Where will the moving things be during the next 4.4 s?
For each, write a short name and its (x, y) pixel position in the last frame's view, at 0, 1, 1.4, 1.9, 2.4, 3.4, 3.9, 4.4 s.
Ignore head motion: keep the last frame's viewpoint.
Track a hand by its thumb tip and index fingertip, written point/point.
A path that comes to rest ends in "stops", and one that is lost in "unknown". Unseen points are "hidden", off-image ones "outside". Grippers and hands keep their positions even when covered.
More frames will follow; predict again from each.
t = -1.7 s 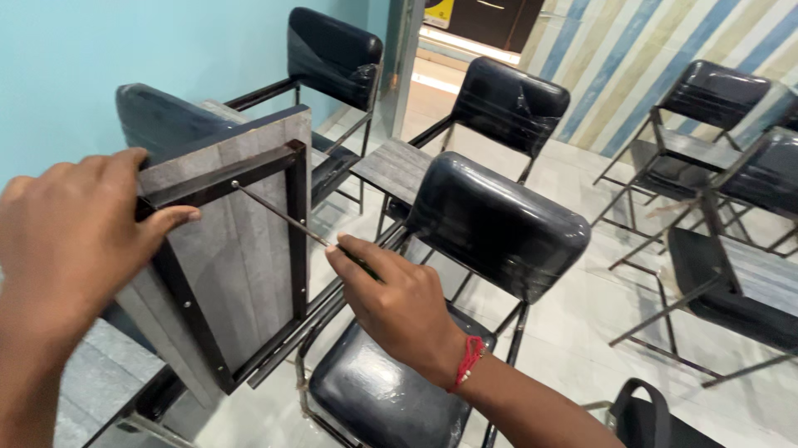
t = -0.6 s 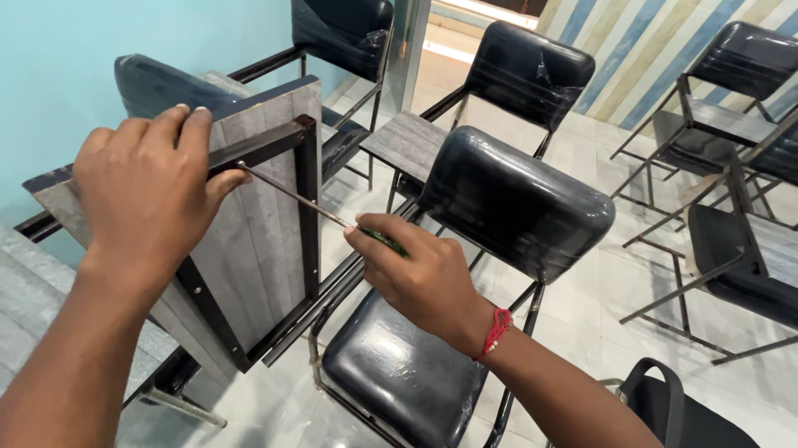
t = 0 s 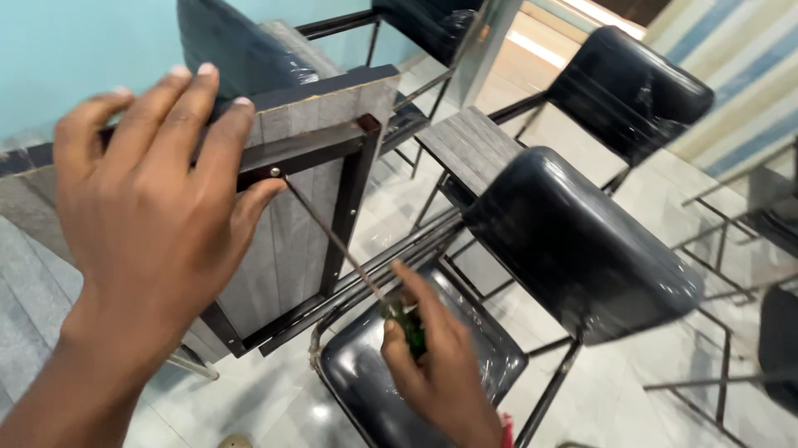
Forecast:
green-handled screwdriver: (370, 285) (235, 210) (235, 217) (232, 207) (234, 218) (252, 241) (350, 280) (347, 284)
gray chair desk panel with black frame: (256, 224) (268, 177) (279, 171) (291, 169) (296, 177) (255, 258) (255, 258) (257, 267)
left hand: (262, 191)/(229, 118) (249, 191)/(206, 120) (254, 188)/(183, 116) (255, 183)/(194, 113) (256, 185)/(194, 114) (249, 185)/(251, 174) (201, 181)/(175, 171) (215, 180)/(215, 185)
right hand: (391, 325)/(392, 271) (292, 177)/(303, 171) (274, 175)/(290, 169) (275, 168)/(289, 162) (269, 169)/(285, 170) (306, 289)/(287, 264) (393, 338)/(388, 325) (384, 333)/(369, 332)

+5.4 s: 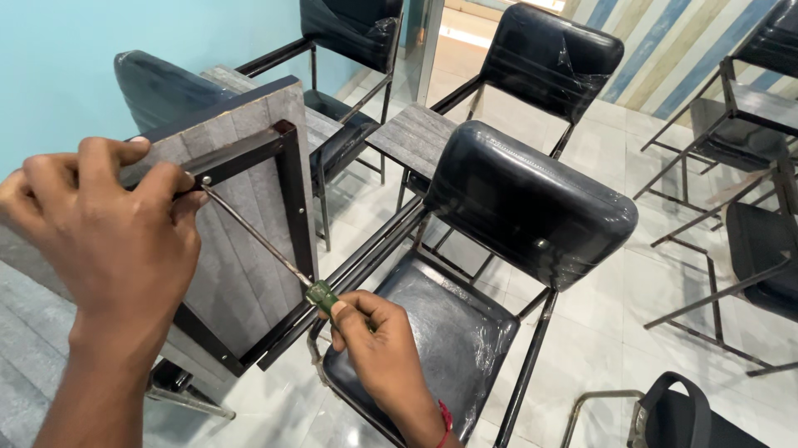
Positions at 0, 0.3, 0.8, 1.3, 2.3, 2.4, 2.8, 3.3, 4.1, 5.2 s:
gray chair desk panel with black frame: (212, 243) (200, 251) (195, 252) (199, 251) (220, 258) (220, 259) (183, 270) (176, 274) (184, 287) (201, 292)
small silver screw: (206, 182) (204, 180) (203, 181) (203, 183) (202, 185) (201, 186) (184, 191) (182, 189) (186, 189) hidden
left hand: (183, 213)/(170, 208) (209, 201)/(163, 195) (212, 198)/(162, 194) (208, 204)/(164, 199) (193, 220)/(169, 212) (193, 219)/(169, 212) (195, 199)/(163, 205) (191, 199)/(162, 204) (192, 188)/(152, 168) (179, 198)/(196, 192)
right hand: (338, 306)/(321, 318) (337, 305)/(321, 318) (338, 308)/(322, 317) (340, 307)/(316, 323) (307, 281)/(290, 275) (311, 282)/(307, 254) (317, 308)/(313, 266) (308, 317)/(307, 272) (306, 303)/(305, 264) (301, 297)/(299, 260)

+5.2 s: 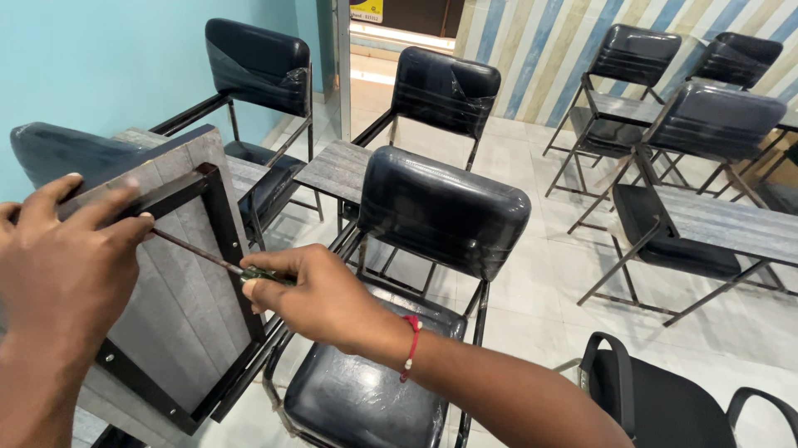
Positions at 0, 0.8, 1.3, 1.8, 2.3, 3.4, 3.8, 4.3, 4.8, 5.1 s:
green-handled screwdriver: (229, 266) (236, 265) (243, 267) (234, 267) (233, 260) (228, 254) (235, 248) (222, 255) (232, 250) (209, 258)
gray chair desk panel with black frame: (156, 289) (156, 291) (147, 289) (134, 288) (137, 285) (139, 272) (154, 284) (149, 293) (162, 284) (156, 283)
left hand: (121, 229)/(137, 222) (131, 222)/(135, 225) (143, 226)/(130, 216) (139, 217)/(123, 213) (141, 219)/(126, 206) (101, 211)/(126, 207) (103, 222)/(118, 221) (105, 229)/(113, 226) (113, 218)/(119, 214) (101, 224)/(112, 223)
right hand: (247, 288)/(243, 264) (255, 291)/(248, 259) (258, 276)/(250, 261) (253, 292)/(252, 263) (250, 285)/(248, 264) (251, 279)/(236, 247) (273, 275)/(248, 243) (258, 264)/(248, 275) (264, 272)/(249, 257) (252, 306)/(224, 246)

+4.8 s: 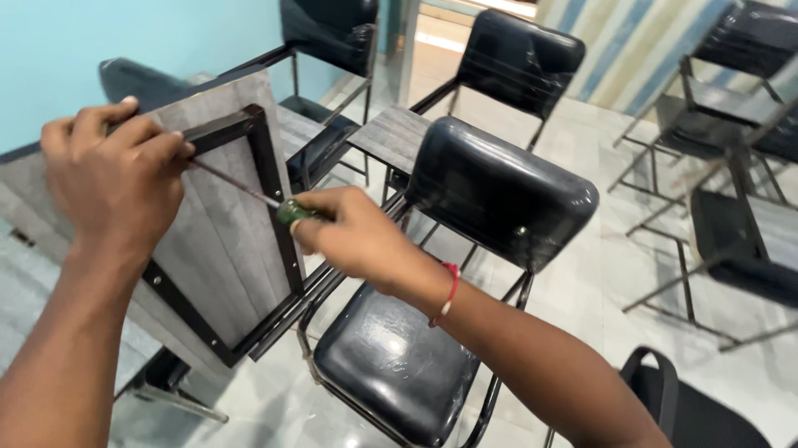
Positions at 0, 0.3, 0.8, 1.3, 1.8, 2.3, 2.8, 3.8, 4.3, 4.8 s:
green-handled screwdriver: (271, 202) (247, 206) (239, 222) (246, 200) (260, 216) (272, 211) (242, 218) (253, 207) (265, 214) (264, 217)
gray chair desk panel with black frame: (206, 227) (201, 224) (179, 235) (178, 231) (190, 255) (190, 252) (185, 252) (185, 251) (190, 249) (193, 247)
left hand: (166, 157)/(172, 153) (155, 161)/(165, 162) (157, 152)/(174, 157) (152, 146)/(165, 150) (162, 160)/(161, 173) (192, 172)/(175, 161) (163, 155)/(173, 149) (190, 167)/(183, 159) (180, 156)/(180, 154) (170, 159)/(172, 156)
right hand: (299, 228)/(286, 211) (283, 260)/(261, 196) (258, 238)/(254, 248) (294, 239)/(274, 200) (301, 216)/(292, 224) (298, 231)/(289, 200) (275, 227)/(271, 194) (304, 244)/(273, 210) (295, 237)/(282, 209) (294, 230)/(287, 223)

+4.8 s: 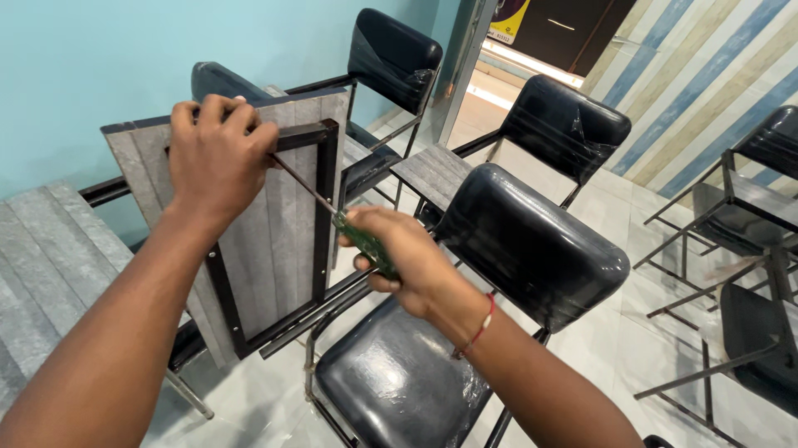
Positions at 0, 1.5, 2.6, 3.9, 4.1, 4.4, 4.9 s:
green-handled screwdriver: (329, 208) (319, 217) (328, 209) (326, 216) (320, 218) (324, 218) (324, 226)
left hand: (257, 145)/(261, 143) (264, 140)/(265, 150) (268, 151)/(263, 142) (266, 159)/(260, 150) (266, 155)/(261, 150) (268, 162)/(263, 153) (269, 163)/(269, 158)
right hand: (354, 223)/(345, 218) (329, 248)/(337, 218) (367, 235)/(338, 214) (350, 260)/(347, 213) (350, 246)/(339, 226) (360, 244)/(336, 232) (352, 246)/(333, 235)

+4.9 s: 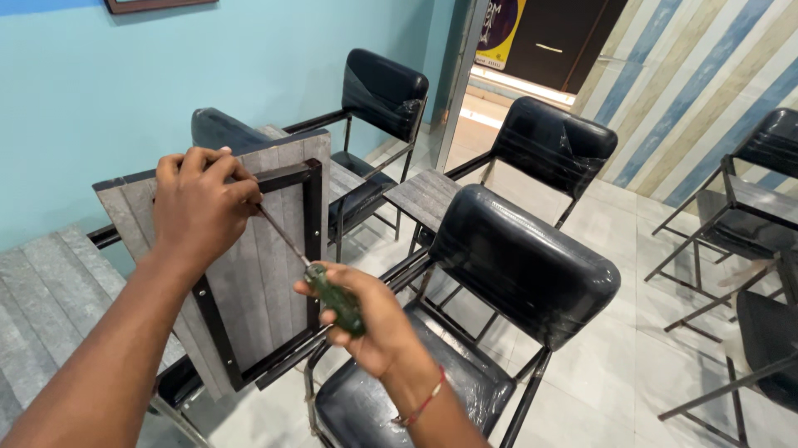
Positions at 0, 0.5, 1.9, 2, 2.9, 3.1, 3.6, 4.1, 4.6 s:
green-handled screwdriver: (304, 260) (302, 259) (367, 298) (373, 297) (302, 167) (282, 179) (281, 187) (292, 204) (349, 258)
gray chair desk panel with black frame: (242, 261) (240, 262) (254, 264) (255, 266) (223, 249) (228, 246) (270, 225) (278, 234) (280, 237)
left hand: (253, 204)/(253, 199) (254, 207)/(248, 199) (253, 203)/(238, 147) (255, 202)/(240, 151) (257, 178)/(231, 160) (254, 173)/(234, 163) (244, 168)/(229, 172) (198, 182)/(189, 176) (217, 175)/(212, 180)
right hand: (331, 278)/(314, 268) (321, 295)/(315, 260) (394, 312)/(373, 303) (398, 309)/(376, 298) (295, 201)/(291, 179) (290, 212)/(279, 179) (310, 219)/(291, 169) (310, 224)/(290, 170) (363, 284)/(344, 264)

